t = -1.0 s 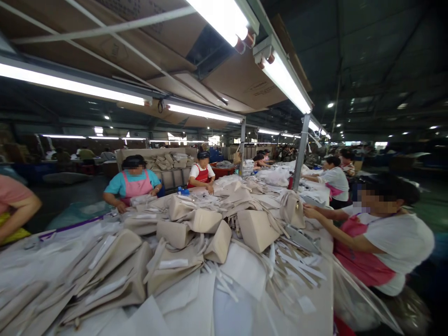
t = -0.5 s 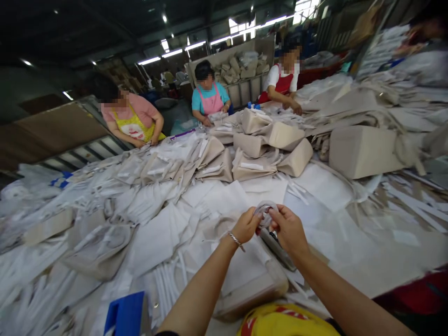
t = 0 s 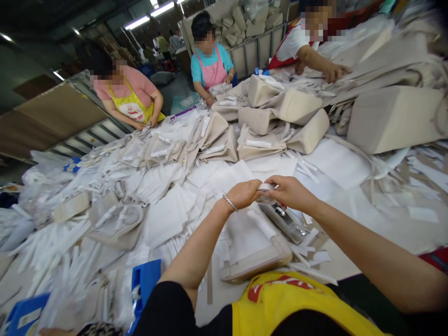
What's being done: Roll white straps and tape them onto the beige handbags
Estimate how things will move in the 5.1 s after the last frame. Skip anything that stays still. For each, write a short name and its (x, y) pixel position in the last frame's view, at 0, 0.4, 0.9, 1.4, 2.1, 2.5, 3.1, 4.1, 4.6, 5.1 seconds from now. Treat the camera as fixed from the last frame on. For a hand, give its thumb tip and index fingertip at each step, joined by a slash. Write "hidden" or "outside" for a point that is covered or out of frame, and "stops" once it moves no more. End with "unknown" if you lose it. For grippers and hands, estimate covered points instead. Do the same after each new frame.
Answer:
left hand: (263, 192)/(262, 186) (249, 183)/(251, 183) (251, 191)/(252, 187) (246, 197)/(245, 194) (248, 202)/(247, 199) (247, 205)/(247, 199) (243, 208)/(240, 215) (249, 211)/(250, 216) (248, 214)/(248, 221) (250, 222)/(249, 230)
right hand: (265, 191)/(264, 187) (259, 183)/(259, 179) (253, 192)/(253, 191) (249, 202)/(249, 194) (250, 205)/(250, 201) (247, 207)/(250, 207) (249, 217)/(246, 213) (252, 210)/(250, 211) (256, 213)/(253, 212) (262, 223)/(266, 222)

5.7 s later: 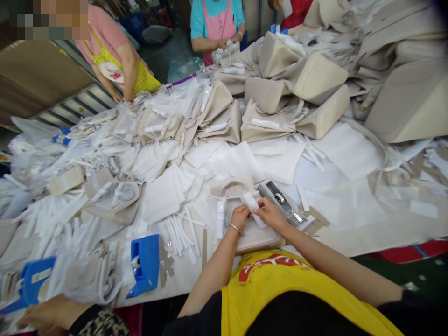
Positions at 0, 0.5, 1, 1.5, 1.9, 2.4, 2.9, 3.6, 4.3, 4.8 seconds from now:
thin beige strip: hidden hidden (308, 207) (311, 194) (316, 195) (267, 208) (264, 204) (260, 198) hidden hidden
left hand: (251, 209)/(251, 215) (258, 210)/(257, 211) (258, 207)/(253, 214) (258, 208)/(254, 214) (258, 208)/(254, 214) (256, 214)/(256, 212) (257, 213)/(257, 210) (259, 212)/(258, 211) (258, 214)/(255, 212) (259, 217)/(257, 212)
right hand: (254, 210)/(257, 207) (261, 208)/(259, 205) (305, 194)/(309, 192) (316, 192)/(312, 193) (320, 194)/(315, 196) (277, 205)/(274, 208) (261, 205)/(261, 207) (265, 195)/(264, 207) (261, 210)/(262, 214) (258, 213)/(258, 217)

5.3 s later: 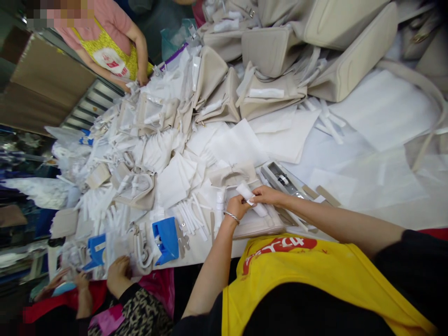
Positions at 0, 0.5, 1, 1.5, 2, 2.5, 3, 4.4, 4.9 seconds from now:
thin beige strip: hidden hidden hidden hidden hidden hidden hidden (310, 197) (313, 207)
left hand: (255, 203)/(249, 204) (249, 205)/(249, 201) (248, 205)/(251, 211) (247, 206)/(250, 211) (254, 207)/(254, 213) (254, 204)/(250, 209) (253, 202)/(252, 202) (253, 204)/(248, 207) (253, 205)/(248, 207)
right hand: (252, 202)/(251, 203) (250, 199)/(254, 202) (251, 202)/(258, 205) (250, 202)/(257, 205) (251, 203)/(256, 205) (251, 201)/(258, 207) (254, 205)/(257, 207) (312, 205)/(314, 210) (325, 212)/(321, 210)

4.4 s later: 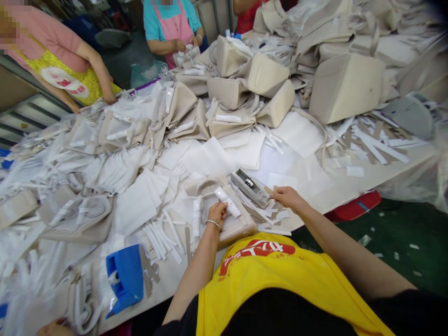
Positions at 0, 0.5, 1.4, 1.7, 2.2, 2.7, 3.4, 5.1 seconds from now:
thin beige strip: (269, 191) (273, 202) hidden hidden hidden hidden hidden hidden
right hand: (271, 197)/(273, 201) (281, 203)/(279, 203) (228, 203)/(235, 201) (229, 203)/(236, 201) (234, 200)/(232, 199) (228, 202)/(221, 189) (222, 205)/(227, 209) unknown

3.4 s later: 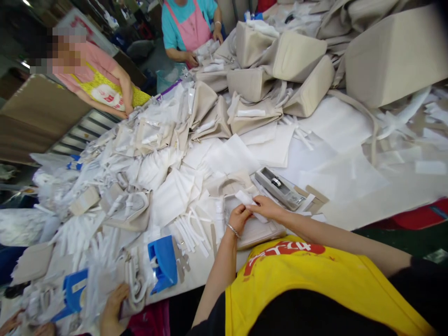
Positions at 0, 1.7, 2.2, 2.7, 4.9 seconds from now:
beige handbag: (249, 217) hidden hidden (229, 221) (237, 221)
translucent white foam sheet: (343, 173) (343, 173) (343, 173) (343, 173) (331, 166)

